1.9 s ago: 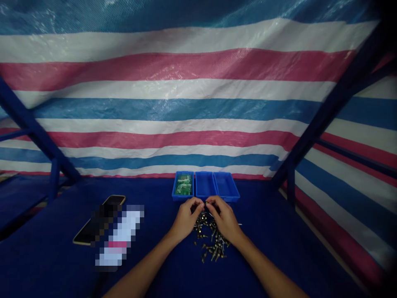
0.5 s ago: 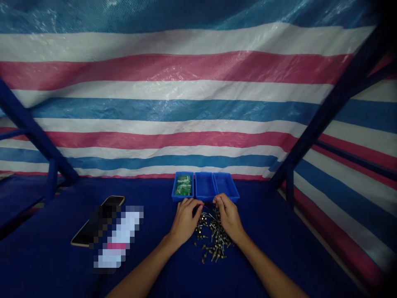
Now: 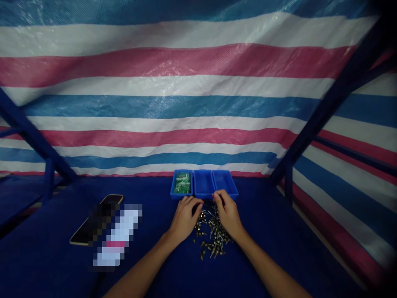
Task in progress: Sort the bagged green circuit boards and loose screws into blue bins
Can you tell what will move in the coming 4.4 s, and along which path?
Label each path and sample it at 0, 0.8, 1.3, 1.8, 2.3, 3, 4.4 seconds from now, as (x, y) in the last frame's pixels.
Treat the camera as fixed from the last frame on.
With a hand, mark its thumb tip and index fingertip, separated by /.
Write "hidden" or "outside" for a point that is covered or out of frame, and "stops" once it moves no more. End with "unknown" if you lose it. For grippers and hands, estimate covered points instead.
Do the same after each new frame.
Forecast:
left hand: (201, 205)/(205, 206) (205, 210)/(208, 211) (205, 210)/(209, 211) (200, 205)/(205, 200) (199, 205)/(201, 191) stops
right hand: (216, 195)/(212, 199) (215, 194)/(212, 194) (214, 193)/(212, 194) (208, 206)/(203, 200) (209, 205)/(204, 201) stops

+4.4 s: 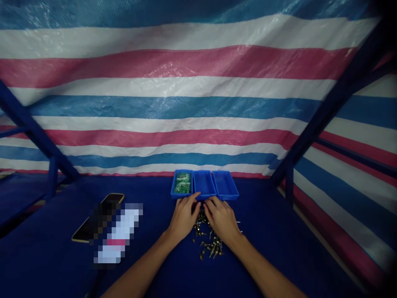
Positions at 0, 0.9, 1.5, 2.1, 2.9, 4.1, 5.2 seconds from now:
left hand: (198, 203)/(202, 193) (198, 203)/(202, 193) (199, 203)/(202, 193) (200, 203)/(203, 193) (201, 204)/(204, 193) (202, 204)/(206, 202) (199, 203)/(203, 204)

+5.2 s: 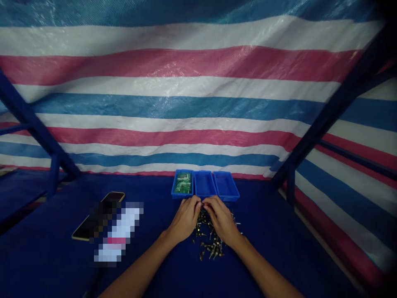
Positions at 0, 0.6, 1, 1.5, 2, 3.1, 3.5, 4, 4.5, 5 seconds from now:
right hand: (208, 207)/(201, 203) (210, 206)/(200, 203) (210, 206)/(203, 204) (208, 206)/(203, 204) (208, 205)/(205, 207) (216, 199)/(214, 208) (216, 198)/(212, 198) (216, 197)/(213, 197) stops

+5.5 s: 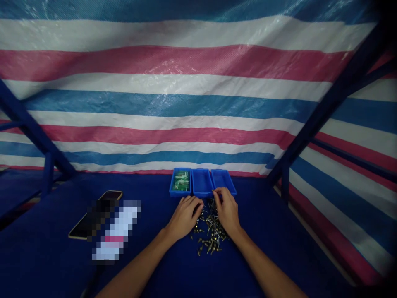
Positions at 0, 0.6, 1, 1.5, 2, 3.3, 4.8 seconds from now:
small metal screw: (213, 190) (210, 194) (208, 198) (205, 200) (212, 192) (211, 191) (207, 197)
right hand: (216, 193)/(214, 193) (211, 194)/(211, 194) (209, 199)/(209, 199) (207, 199)/(206, 199) (215, 195)/(212, 193) (213, 194)/(211, 192) (208, 199)/(208, 197)

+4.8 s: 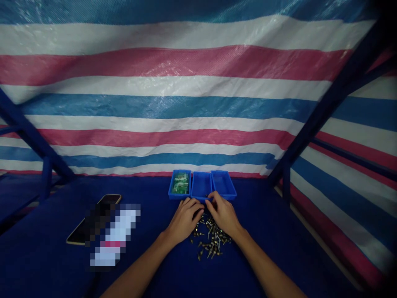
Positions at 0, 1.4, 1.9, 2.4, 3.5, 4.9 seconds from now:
right hand: (208, 200)/(208, 198) (209, 200)/(208, 205) (204, 210)/(205, 213) (196, 227)/(200, 212) (203, 215)/(202, 216) (208, 201)/(205, 200)

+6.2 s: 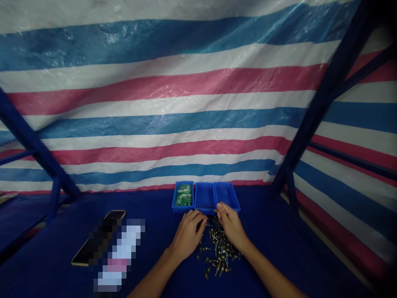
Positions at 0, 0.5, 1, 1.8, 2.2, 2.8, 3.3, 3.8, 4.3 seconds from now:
small metal screw: (216, 210) (212, 207) (210, 215) (216, 205) (213, 206) (214, 207) (214, 206) (214, 206) hidden
left hand: (205, 219)/(210, 223) (205, 220)/(209, 222) (205, 220)/(209, 224) (205, 220)/(210, 223) (206, 220)/(210, 223) (206, 221)/(210, 223) (206, 221)/(211, 223) (209, 227)/(210, 222) (205, 224)/(208, 224)
right hand: (218, 204)/(219, 219) (214, 206)/(212, 208) (211, 214)/(210, 213) (219, 202)/(217, 209) (215, 204)/(215, 206) (214, 206)/(213, 208) (213, 207)/(213, 208) (214, 208)/(212, 209) (211, 220)/(208, 223)

